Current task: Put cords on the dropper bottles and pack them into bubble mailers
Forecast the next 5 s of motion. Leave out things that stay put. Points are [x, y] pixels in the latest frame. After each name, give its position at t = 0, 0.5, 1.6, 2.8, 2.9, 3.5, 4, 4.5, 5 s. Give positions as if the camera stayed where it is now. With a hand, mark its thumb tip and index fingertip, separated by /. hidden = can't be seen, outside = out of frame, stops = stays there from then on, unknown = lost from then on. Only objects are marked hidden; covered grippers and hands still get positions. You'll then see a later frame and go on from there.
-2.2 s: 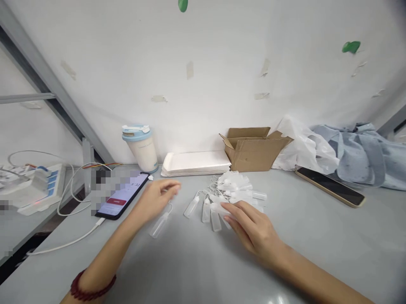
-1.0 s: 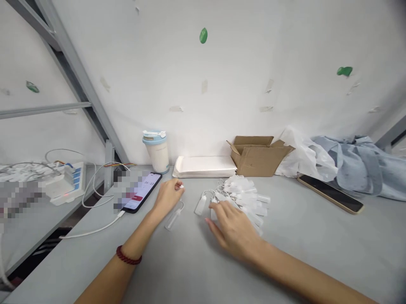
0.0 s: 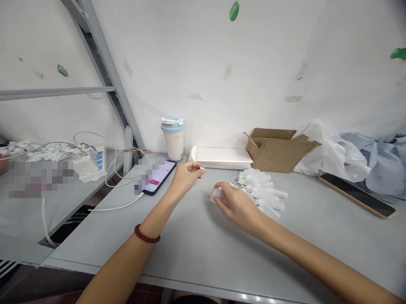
clear dropper bottle with cord: [216, 196] [244, 198] [248, 203] [251, 208] [250, 207] [251, 205] [247, 205] [250, 204] [252, 206]
small white bottle cap: [202, 169] [240, 189] [245, 193] [250, 196] stops
left hand: [206, 169]/[204, 168] [238, 194]/[238, 191] [242, 199]/[243, 197] [245, 199]/[244, 211] [246, 201]/[239, 216] [246, 201]/[247, 207] [244, 199]/[236, 215] [244, 200]/[244, 211] [244, 203]/[243, 215]
right hand: [217, 197]/[214, 189] [246, 201]/[243, 191] [249, 206]/[248, 187] [248, 208]/[254, 205] [247, 209]/[255, 206] [247, 206]/[248, 199] [249, 210]/[243, 204] [251, 203]/[247, 210] [251, 205]/[246, 212]

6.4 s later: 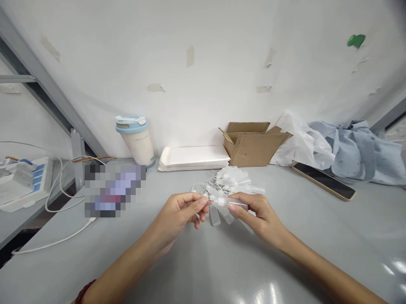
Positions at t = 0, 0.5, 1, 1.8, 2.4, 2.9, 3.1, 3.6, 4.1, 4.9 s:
clear dropper bottle with cord: [232, 203] [233, 204] [232, 210] [228, 202] [218, 202] [170, 181] [171, 181] [176, 179] stops
clear dropper bottle with cord: hidden hidden hidden hidden hidden [189, 202] [189, 202] [193, 200] [201, 203] [224, 206]
left hand: [208, 198]/[211, 211] [209, 200]/[213, 211] [213, 209]/[210, 220] [205, 200]/[208, 205] [198, 199]/[196, 212] [162, 172]/[160, 181] [161, 174]/[161, 182] [198, 203]/[192, 205] [205, 203]/[201, 202] [219, 226]/[225, 212]
right hand: [229, 205]/[227, 212] [229, 205]/[227, 214] [227, 211]/[229, 223] [225, 207]/[221, 208] [222, 216]/[218, 203] [224, 212]/[213, 206] [225, 211]/[214, 208] [219, 222]/[209, 212] [220, 221]/[211, 214] [228, 208]/[224, 216]

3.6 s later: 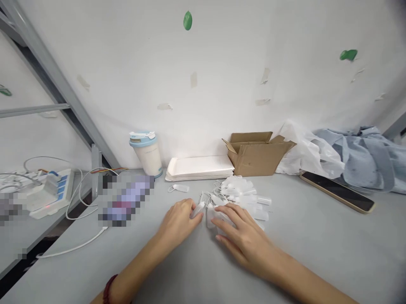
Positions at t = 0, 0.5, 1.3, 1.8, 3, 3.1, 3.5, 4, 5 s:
clear dropper bottle with cord: [197, 210] [204, 213] [226, 216] [233, 224] [233, 226] [232, 227] [232, 230] [231, 236] [229, 233]
left hand: [203, 213]/[196, 215] [209, 213]/[204, 212] [222, 237]/[228, 222] [208, 208]/[212, 210] [216, 216]/[218, 232] [217, 216]/[219, 231] [219, 221]/[218, 237] [220, 227]/[218, 241] [222, 231]/[220, 239]
right hand: [222, 233]/[212, 222] [224, 231]/[214, 225] [230, 218]/[227, 226] [232, 221]/[234, 237] [234, 225]/[239, 243] [233, 226]/[238, 244] [234, 229]/[249, 243] [232, 235]/[247, 247] [230, 230]/[235, 248]

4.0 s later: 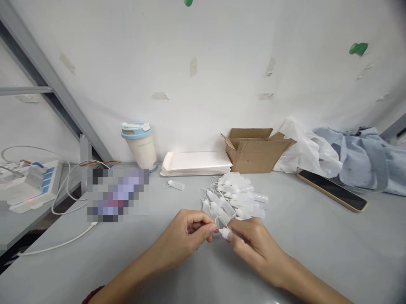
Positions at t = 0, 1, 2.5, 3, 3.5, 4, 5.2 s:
clear dropper bottle with cord: [229, 236] [229, 237] [175, 188] stops
clear dropper bottle with cord: hidden hidden [215, 203] [230, 199] [224, 201] [223, 202] [219, 214]
left hand: [217, 225]/[215, 240] [220, 229]/[217, 238] [177, 189]/[181, 180] [200, 198]/[204, 190] [204, 200]/[204, 209] [204, 198]/[204, 209] [207, 207]/[203, 218]
right hand: [229, 234]/[245, 246] [228, 229]/[232, 247] [220, 215]/[212, 208] [237, 203]/[228, 201] [237, 202]/[230, 200] [235, 205]/[231, 200] [232, 218]/[225, 213]

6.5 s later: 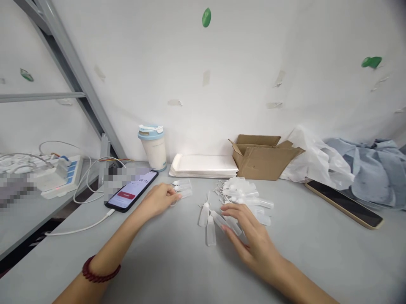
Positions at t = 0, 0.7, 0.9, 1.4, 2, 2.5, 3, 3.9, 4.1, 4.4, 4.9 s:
clear dropper bottle with cord: [219, 221] [222, 219] [222, 218] [224, 216] [228, 205] [229, 204] [228, 206] [228, 208] [228, 207] [229, 211] [226, 218]
clear dropper bottle with cord: [211, 232] [215, 229] [216, 230] [233, 245] stops
left hand: [182, 194]/[174, 203] [197, 201]/[195, 208] [196, 198]/[194, 207] [198, 202]/[195, 213] [201, 202]/[205, 196] [207, 203]/[208, 208] [208, 203]/[208, 209] [207, 204]/[207, 212] [208, 204]/[207, 213] [210, 210]/[208, 217] [211, 219]/[210, 224]
right hand: [228, 226]/[221, 215] [216, 240]/[213, 223] [225, 231]/[216, 227] [233, 221]/[223, 215] [238, 213]/[231, 202] [241, 211]/[232, 201] [238, 213]/[229, 204] [239, 214]/[229, 206] [239, 214]/[229, 206] [241, 216]/[227, 208] [236, 218]/[225, 214]

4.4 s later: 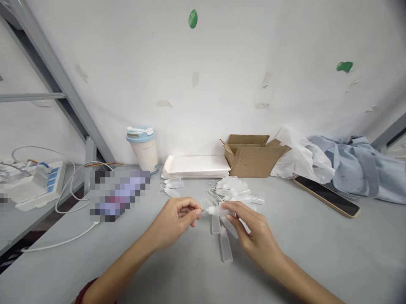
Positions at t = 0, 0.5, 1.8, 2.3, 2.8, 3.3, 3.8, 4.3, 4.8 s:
clear dropper bottle with cord: [221, 211] [217, 218] [208, 212] [174, 199] stops
clear dropper bottle with cord: [215, 224] [215, 224] [215, 224] [215, 224] [210, 220] [219, 212] [223, 205] [224, 206] [218, 209]
left hand: [202, 211]/[201, 219] [204, 221]/[203, 226] [192, 201]/[188, 212] [165, 195]/[157, 207] [177, 197]/[175, 190] [198, 211]/[201, 198] [202, 209]/[203, 218] [202, 209]/[203, 220] [203, 213]/[208, 223]
right hand: [232, 215]/[219, 208] [228, 218]/[217, 215] [220, 226]/[217, 212] [210, 235]/[207, 227] [208, 237]/[206, 231] [226, 218]/[219, 214] [234, 201]/[231, 202] [233, 201]/[229, 203] [228, 204]/[224, 207]

